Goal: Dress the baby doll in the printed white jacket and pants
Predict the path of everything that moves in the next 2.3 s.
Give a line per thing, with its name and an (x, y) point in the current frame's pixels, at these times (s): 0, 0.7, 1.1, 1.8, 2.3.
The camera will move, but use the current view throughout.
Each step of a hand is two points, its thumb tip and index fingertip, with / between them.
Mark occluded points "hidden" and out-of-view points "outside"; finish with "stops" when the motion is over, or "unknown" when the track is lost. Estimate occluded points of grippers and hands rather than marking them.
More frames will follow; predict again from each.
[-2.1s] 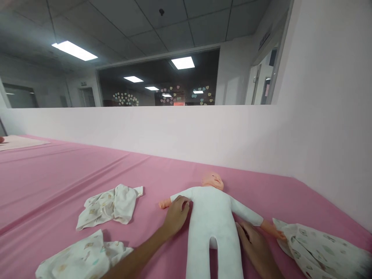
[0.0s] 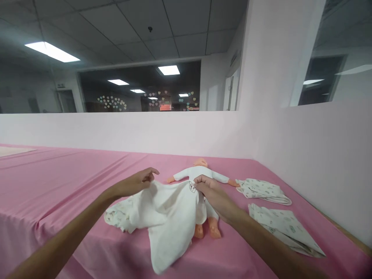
printed white baby jacket: (170, 217) (183, 235) (185, 241) (186, 244) (186, 244)
left hand: (152, 183)/(159, 175) (190, 195)/(186, 206) (194, 200)/(188, 209) (198, 215)/(194, 218) (194, 212)/(191, 216)
right hand: (195, 184)/(195, 187) (197, 199)/(196, 200) (198, 208)/(197, 207) (200, 213)/(200, 216) (200, 209)/(200, 219)

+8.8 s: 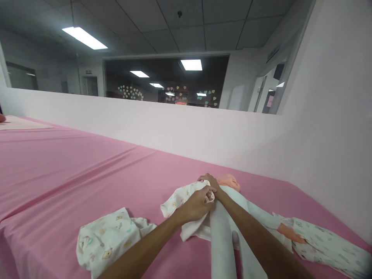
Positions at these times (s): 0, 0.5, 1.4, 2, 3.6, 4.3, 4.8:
printed white baby jacket: (189, 205) (200, 214) (221, 212) (229, 220) (231, 224) (231, 221) (223, 217)
baby doll with white body: (229, 215) (232, 218) (229, 219) (228, 215) (216, 212) (221, 216) (221, 216)
left hand: (211, 204)/(218, 194) (214, 207)/(216, 197) (253, 216)/(258, 208) (250, 207)/(253, 203) (254, 212)/(248, 210) (212, 194)/(208, 191) (220, 195)/(216, 188)
right hand: (200, 182)/(199, 181) (218, 184)/(214, 182) (293, 228)/(290, 223) (289, 231)/(287, 233) (269, 209)/(268, 211) (251, 229)/(248, 216) (229, 211)/(224, 205)

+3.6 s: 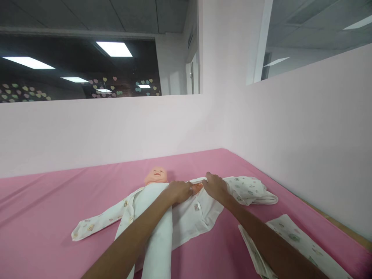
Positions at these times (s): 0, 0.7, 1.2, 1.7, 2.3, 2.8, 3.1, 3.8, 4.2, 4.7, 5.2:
printed white baby jacket: (177, 213) (169, 216) (152, 222) (157, 218) (157, 219) (158, 217) (157, 217) (154, 219) (153, 219) (155, 218) (157, 218)
baby doll with white body: (153, 215) (149, 224) stops
left hand: (193, 190)/(191, 189) (145, 197)/(143, 193) (148, 196)/(149, 188) (147, 189)/(149, 190) (149, 185)/(151, 186) (150, 182)/(152, 184) (150, 182)/(151, 184) (151, 184)/(150, 188) (152, 183)/(151, 186) (150, 184)/(154, 185) (151, 183)/(151, 187)
right hand: (205, 180)/(206, 181) (187, 212)/(187, 198) (154, 213)/(151, 207) (153, 185)/(159, 186) (171, 189)/(169, 187) (160, 177)/(164, 180) (154, 180)/(155, 185) (152, 184)/(148, 186) (155, 181)/(153, 179) (155, 181)/(153, 181) (157, 181)/(157, 183)

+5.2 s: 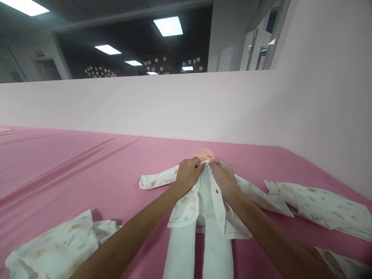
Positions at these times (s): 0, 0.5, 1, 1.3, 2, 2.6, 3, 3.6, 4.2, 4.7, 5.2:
left hand: (201, 163)/(201, 167) (201, 164)/(198, 170) (200, 167)/(199, 170) (201, 166)/(196, 169) (200, 166)/(198, 169) (201, 166)/(198, 169) (200, 165)/(195, 168) (197, 178)/(193, 174) (194, 170)/(196, 173) (198, 170)/(198, 176) (199, 172)/(201, 175)
right hand: (210, 163)/(208, 165) (208, 162)/(206, 164) (206, 167)/(199, 167) (208, 171)/(201, 165) (207, 167)/(202, 170) (208, 168)/(199, 167) (206, 167)/(202, 165) (212, 178)/(214, 179) (218, 173)/(219, 176) (214, 172)/(214, 176) (213, 168)/(213, 173)

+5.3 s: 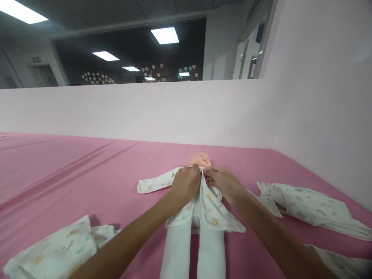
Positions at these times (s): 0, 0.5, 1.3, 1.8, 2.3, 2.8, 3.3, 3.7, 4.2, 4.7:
printed white baby jacket: (201, 198) (199, 199) (200, 196) (200, 189) (200, 187) (200, 189) (202, 189) (204, 192) stops
left hand: (194, 175)/(196, 178) (195, 175)/(195, 180) (187, 196)/(187, 193) (189, 199)/(192, 199) (177, 179)/(181, 181) (177, 174)/(180, 181) (184, 179)/(184, 187) (193, 182)/(195, 191) (194, 182)/(195, 188) (195, 183)/(192, 187)
right hand: (205, 170)/(205, 174) (199, 174)/(200, 179) (204, 200)/(208, 196) (206, 211)/(198, 196) (216, 178)/(218, 182) (212, 185)/(218, 184) (216, 179)/(217, 184) (211, 180)/(220, 188) (208, 180)/(210, 191) (205, 178)/(203, 182)

